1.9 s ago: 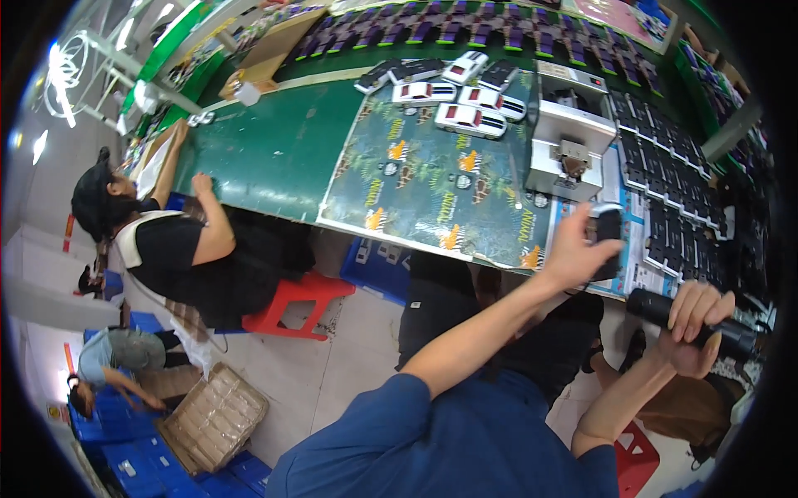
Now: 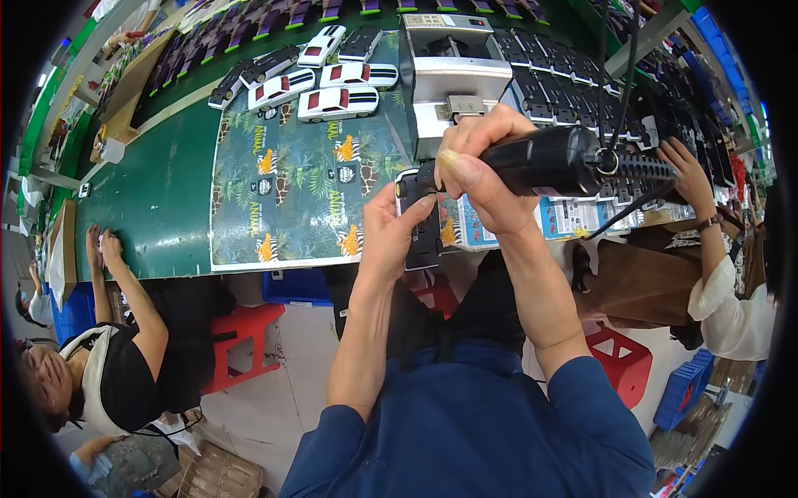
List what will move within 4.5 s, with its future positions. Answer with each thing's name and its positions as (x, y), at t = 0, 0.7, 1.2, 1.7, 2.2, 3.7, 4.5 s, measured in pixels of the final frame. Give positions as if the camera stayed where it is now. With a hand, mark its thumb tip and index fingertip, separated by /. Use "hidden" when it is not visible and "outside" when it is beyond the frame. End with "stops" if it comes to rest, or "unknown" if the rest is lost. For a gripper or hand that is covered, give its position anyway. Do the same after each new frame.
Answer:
black electric screwdriver: (517, 164) (594, 118) (518, 65) (525, 202) (511, 209) (574, 226) (668, 282)
white toy car with black underside: (419, 218) (390, 261) (410, 248) (388, 260) (418, 227) (64, 268) (64, 268)
left hand: (434, 200)/(432, 188) (390, 195)/(381, 165) (409, 212)/(387, 171) (404, 207)/(385, 169) (397, 203)/(385, 169) (299, 197)/(266, 172) (558, 177)/(532, 155)
right hand: (435, 167)/(464, 163) (573, 79)/(572, 78) (458, 49)/(472, 63) (487, 192)/(489, 193) (432, 224)/(459, 215) (582, 208)/(580, 207) (654, 288)/(655, 274)

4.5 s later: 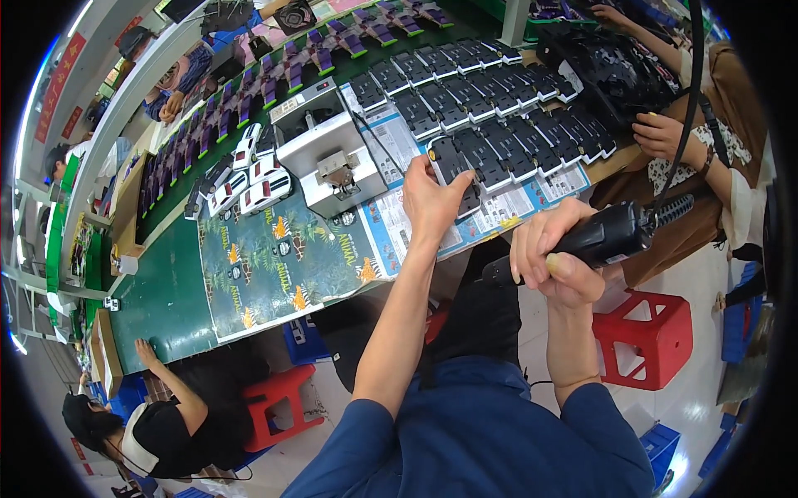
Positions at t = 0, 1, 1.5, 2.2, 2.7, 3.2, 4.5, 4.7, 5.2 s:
black electric screwdriver: (574, 247) (314, 136) (344, 194) (354, 206) (368, 151) (317, 138) (340, 232) (347, 233) (350, 249)
white toy car with black underside: (453, 174) (206, 292) (222, 300) (215, 296) (190, 314) (208, 311) (213, 281) (219, 280) (211, 290)
left hand: (470, 177)/(440, 167) (354, 237)/(355, 229) (367, 240)/(367, 230) (367, 246)/(367, 233) (329, 251)/(323, 234) (339, 259)/(323, 234) (337, 250)/(325, 230) (340, 249)/(330, 229) (340, 253)/(333, 229)
right hand: (548, 262)/(552, 245) (276, 144)/(294, 143) (319, 181)/(328, 182) (316, 217)/(337, 207) (341, 130)/(352, 126) (276, 140)/(295, 145) (302, 250)/(319, 240) (308, 251)/(328, 243) (318, 264)/(337, 258)

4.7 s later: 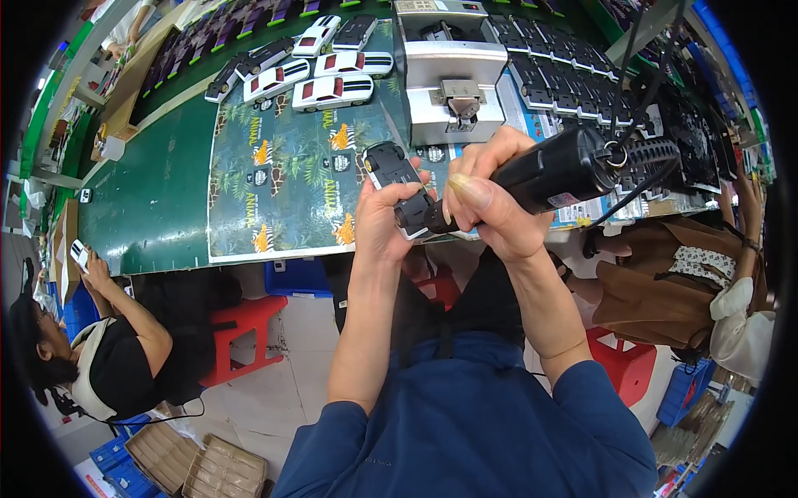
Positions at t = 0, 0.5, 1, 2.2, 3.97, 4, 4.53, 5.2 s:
black electric screwdriver: (524, 182) (518, 201) (558, 213) (667, 261) (539, 136) (539, 137) (530, 135) (562, 31)
white toy car with black underside: (400, 189) (358, 206) (113, 365) (71, 270) stops
white toy car with black underside: hidden hidden hidden (542, 148) (440, 206) stops
left hand: (413, 186)/(400, 159) (411, 191)/(404, 161) (410, 195)/(376, 141) (550, 148)/(517, 105) (456, 190)/(454, 171) stops
right hand: (459, 184)/(479, 183) (466, 205)/(486, 204) (550, 194)/(551, 192) (647, 266)/(650, 255) (514, 104)/(517, 112) (511, 106)/(514, 114) (481, 119)/(498, 117) outside

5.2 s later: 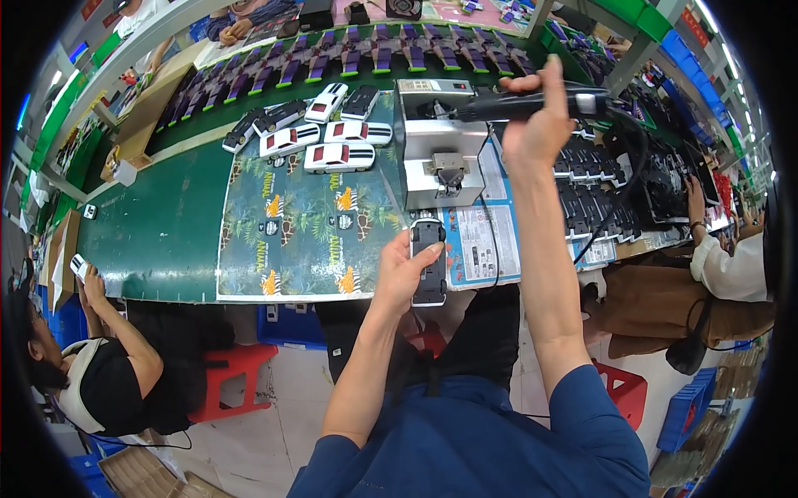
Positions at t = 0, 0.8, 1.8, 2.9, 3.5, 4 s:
black electric screwdriver: (530, 106) (497, 151) (502, 199) (499, 144) (493, 227) (474, 223)
white toy car with black underside: (428, 261) (437, 261) (425, 261) (401, 248) (383, 234) (381, 237)
left hand: (439, 247)/(439, 234) (447, 248)/(446, 235) (439, 246)/(437, 233) (411, 251)/(398, 218) (394, 236)/(373, 203) (391, 236)/(375, 204)
right hand: (552, 64)/(541, 76) (460, 124)/(476, 138) (448, 196)/(468, 196) (458, 120)/(466, 133) (468, 217)/(469, 215) (426, 226)/(440, 227)

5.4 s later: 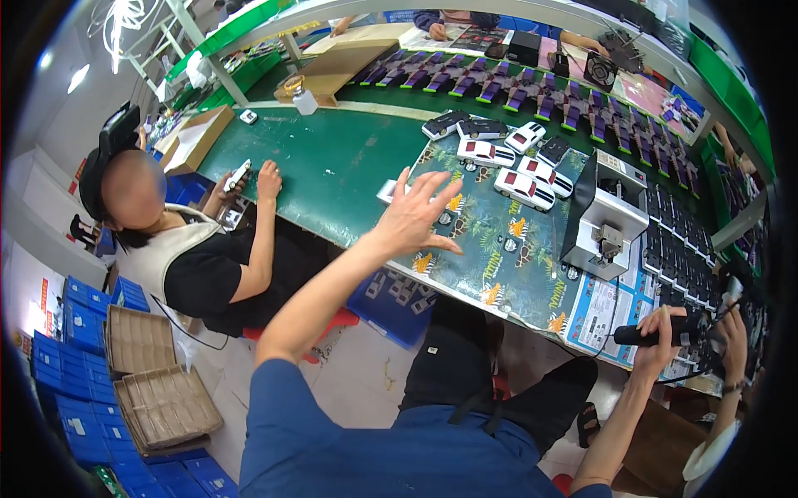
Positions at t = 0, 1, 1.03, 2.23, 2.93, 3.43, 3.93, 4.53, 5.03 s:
black electric screwdriver: (658, 332) (655, 331) (656, 330) (692, 397) (693, 330) (675, 257) (650, 225) (649, 287) (634, 298)
white toy car with black underside: (394, 193) (273, 127) (273, 127) (273, 127) hidden hidden hidden hidden hidden
white toy car with black underside: hidden hidden hidden (636, 302) (558, 294) (548, 297) (546, 300) (554, 305) (554, 308)
right hand: (664, 312)/(665, 315) (653, 309)/(654, 312) (652, 309)/(654, 312) (691, 385)/(691, 384) (716, 317)/(711, 320) (676, 230)/(677, 232) (622, 203)/(629, 212) (631, 259)/(639, 263) (605, 272)/(618, 281)

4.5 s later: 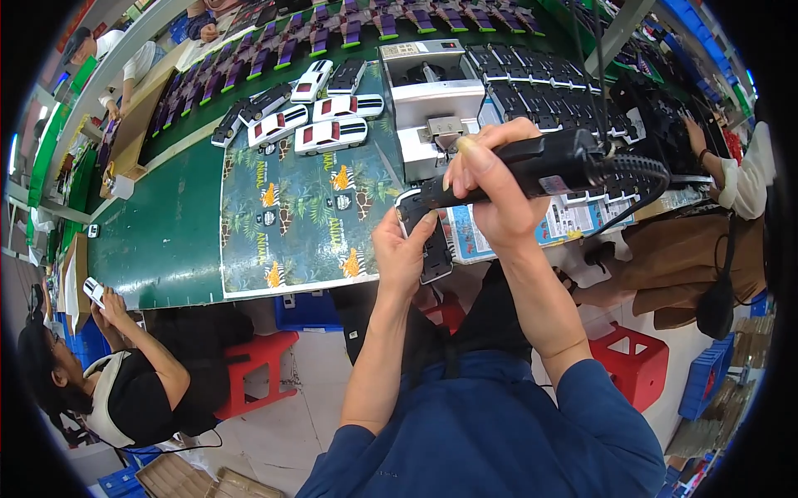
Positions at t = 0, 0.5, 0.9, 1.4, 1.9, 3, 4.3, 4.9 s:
black electric screwdriver: (511, 172) (499, 194) (513, 201) (545, 120) (513, 139) (513, 228) (552, 192) (629, 229)
white toy car with black underside: (425, 235) (412, 231) (430, 234) (399, 237) (383, 241) (388, 232) (195, 252) (125, 262)
left hand: (435, 214)/(431, 204) (441, 217)/(436, 205) (439, 219)/(434, 206) (414, 230)/(391, 187) (415, 220)/(390, 185) (404, 210)/(390, 186) (279, 247)/(241, 196) (520, 211)/(511, 185)
right hand: (462, 153)/(480, 150) (438, 187)/(464, 185) (456, 191)/(475, 187) (508, 91)/(520, 92) (478, 112)/(489, 124) (464, 228)/(485, 227) (529, 171)/(537, 173) (626, 215)/(625, 209)

